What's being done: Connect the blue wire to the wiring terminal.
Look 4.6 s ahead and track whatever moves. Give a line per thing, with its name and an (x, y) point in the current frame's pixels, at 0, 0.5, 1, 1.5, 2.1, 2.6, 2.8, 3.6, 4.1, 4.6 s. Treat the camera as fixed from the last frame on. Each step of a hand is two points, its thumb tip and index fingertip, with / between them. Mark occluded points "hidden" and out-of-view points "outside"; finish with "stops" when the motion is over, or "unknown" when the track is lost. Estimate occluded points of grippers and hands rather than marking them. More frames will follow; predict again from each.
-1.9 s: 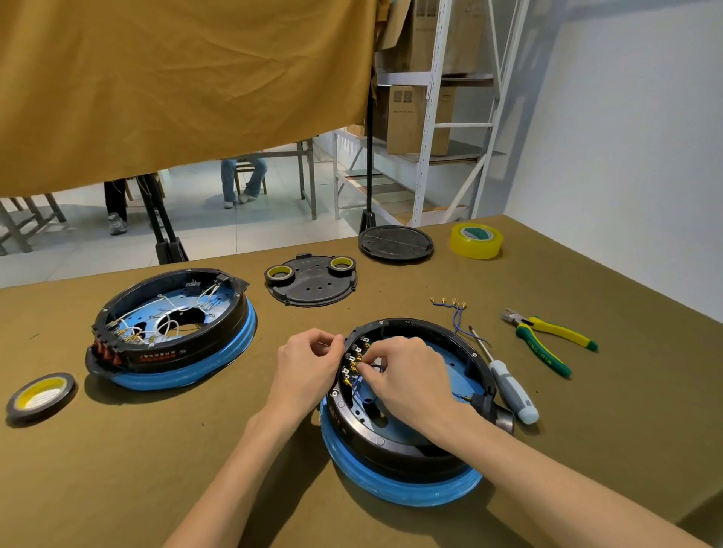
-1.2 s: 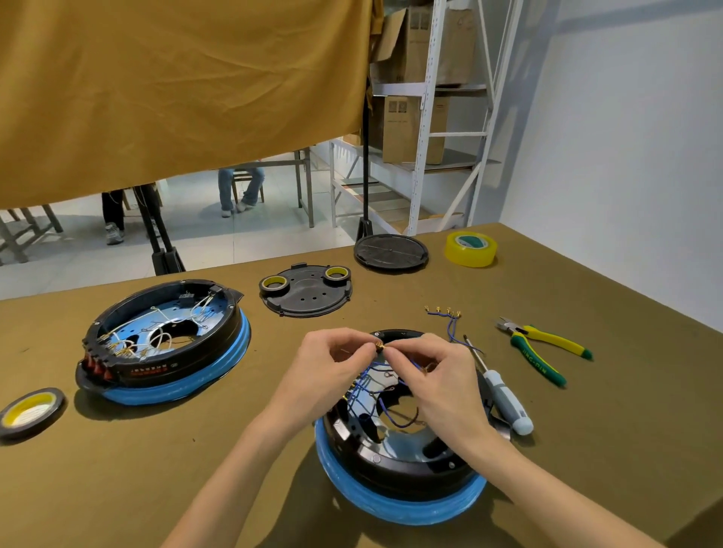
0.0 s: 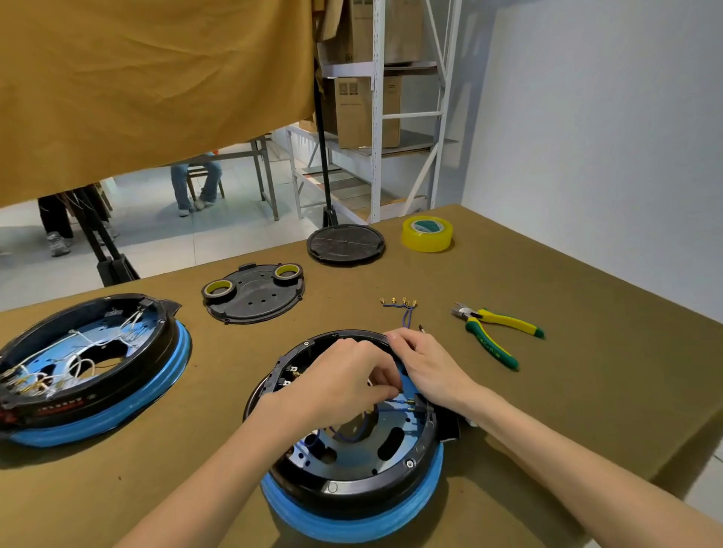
left hand: (394, 387)/(400, 388) (393, 383)/(398, 382) (395, 341)/(404, 340) (398, 391)/(402, 396) (399, 391)/(400, 395) stops
right hand: (389, 328)/(387, 351) (390, 332)/(378, 345) stops

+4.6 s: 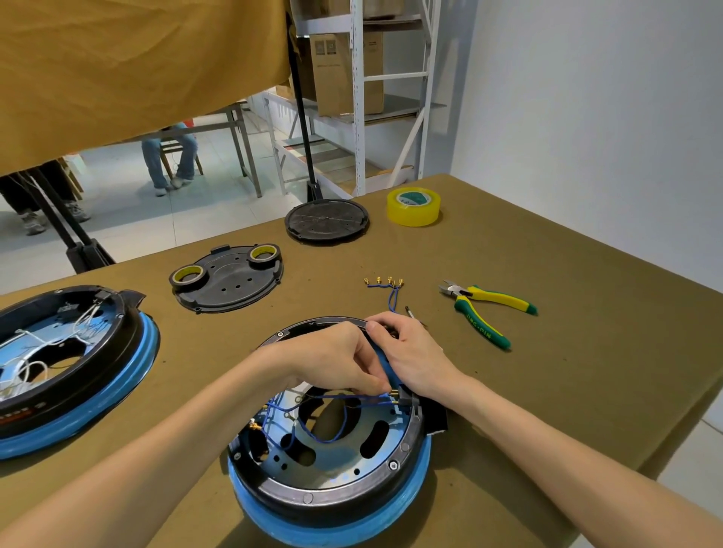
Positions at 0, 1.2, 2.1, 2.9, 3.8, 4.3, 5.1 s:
round black and blue appliance base: (330, 431) (333, 426) (333, 426) (334, 425) (351, 418) stops
single blue wire: (395, 303) (391, 316) (318, 330) (306, 424) (295, 418) stops
left hand: (383, 384)/(380, 390) (307, 342)/(318, 334) (270, 312)/(280, 299) (262, 345)/(276, 341) (258, 351)/(279, 343) stops
right hand: (370, 321)/(358, 328) (394, 284)/(385, 307) (339, 338)/(341, 342) (291, 382)/(297, 386) (274, 414)/(274, 410) (271, 414)/(270, 412) (273, 415)/(275, 415)

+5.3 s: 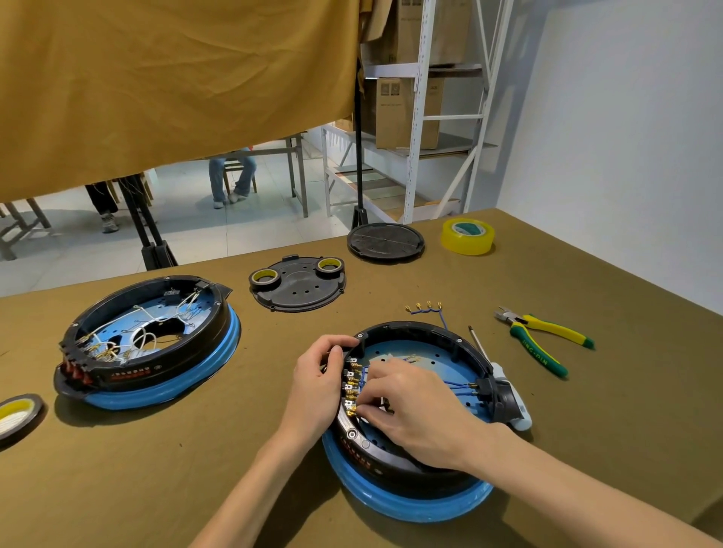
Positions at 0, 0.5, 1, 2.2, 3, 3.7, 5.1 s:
single blue wire: (376, 404) (373, 404) hidden (417, 410) (419, 421) (419, 417) (414, 412)
left hand: (335, 345)/(356, 342) (325, 337)/(350, 338) (329, 340)/(350, 339) (403, 395)/(400, 388) (409, 407)/(390, 388) (411, 411)/(398, 387) (351, 352)/(362, 351)
right hand: (353, 398)/(352, 401) (351, 403)/(350, 397) (352, 401)/(352, 404) (448, 394)/(431, 359) (417, 415)/(420, 399) (429, 421)/(450, 440) (407, 371)/(404, 372)

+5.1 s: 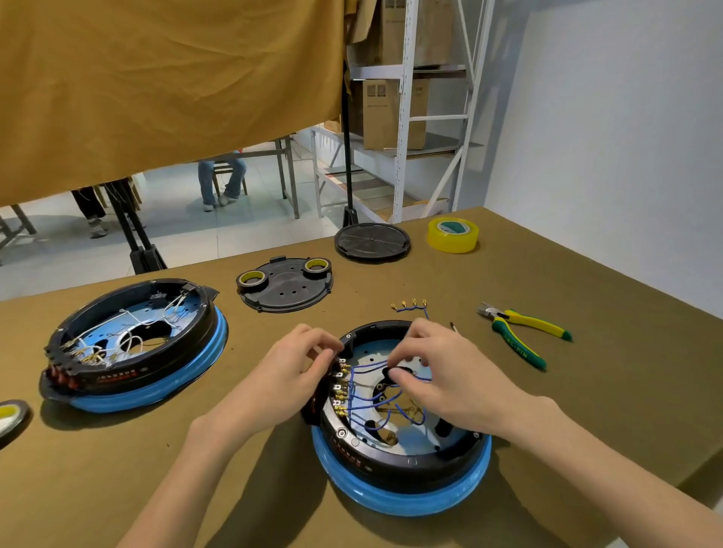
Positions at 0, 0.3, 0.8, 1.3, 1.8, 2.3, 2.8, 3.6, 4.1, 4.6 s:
blue wire with four brass connectors: (421, 310) (421, 310) (421, 310) (421, 310) (417, 311) (413, 312) (368, 305) (378, 349) (367, 336) (368, 347)
left hand: (334, 350)/(346, 348) (323, 346)/(341, 336) (323, 344)/(343, 337) (324, 345)/(344, 339) (329, 344)/(347, 338) (327, 345)/(345, 339) (352, 329)/(352, 311) (365, 345)/(369, 319) (356, 331)/(359, 319) (358, 335)/(365, 324)
right hand: (387, 366)/(385, 367) (337, 397)/(339, 405) (340, 408)/(344, 416) (337, 389)/(343, 394) (360, 328)/(359, 338) (421, 306)/(428, 307) (379, 303)/(380, 309) (371, 332)/(361, 337) (365, 337)/(357, 341) (368, 341)/(354, 354)

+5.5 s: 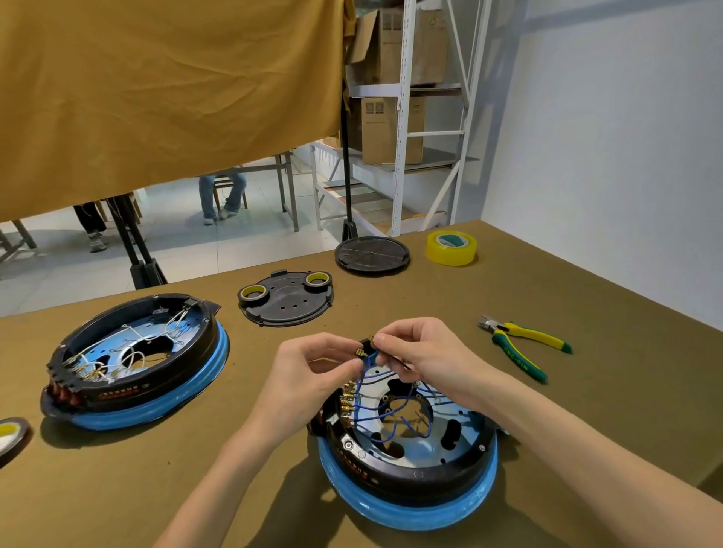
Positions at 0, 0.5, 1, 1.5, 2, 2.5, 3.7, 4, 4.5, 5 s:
blue wire with four brass connectors: (375, 359) (388, 338) (387, 347) (388, 356) (388, 362) (387, 377) (367, 387) stops
left hand: (359, 362)/(362, 349) (362, 351)/(353, 321) (373, 363)/(364, 325) (376, 367)/(373, 330) (368, 373)/(367, 338) (327, 353)/(338, 343) (332, 362)/(335, 368) stops
right hand: (376, 338)/(369, 348) (386, 325)/(379, 330) (390, 333)/(382, 339) (387, 342)/(382, 347) (383, 348)/(378, 354) (370, 368)/(371, 380) (354, 369)/(358, 377) stops

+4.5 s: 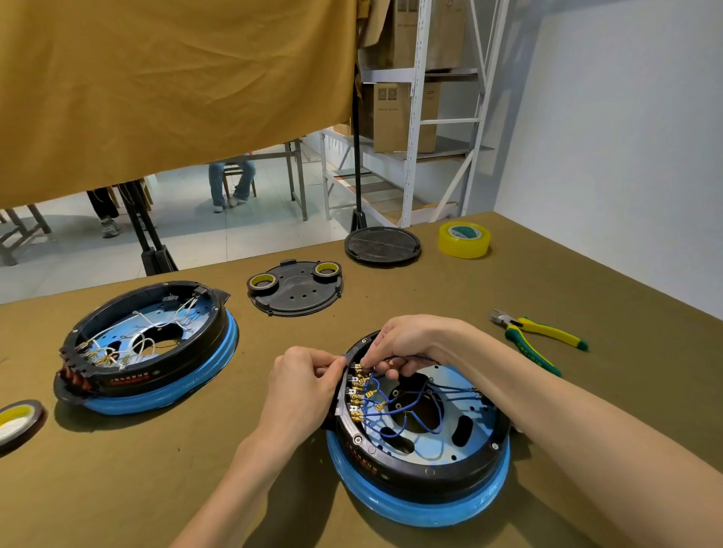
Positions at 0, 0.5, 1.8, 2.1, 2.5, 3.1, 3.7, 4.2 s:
right hand: (364, 365)/(367, 370) (362, 365)/(365, 372) (361, 369)/(365, 375) (361, 366)/(364, 374) (362, 360)/(361, 356) (369, 374)/(364, 375) stops

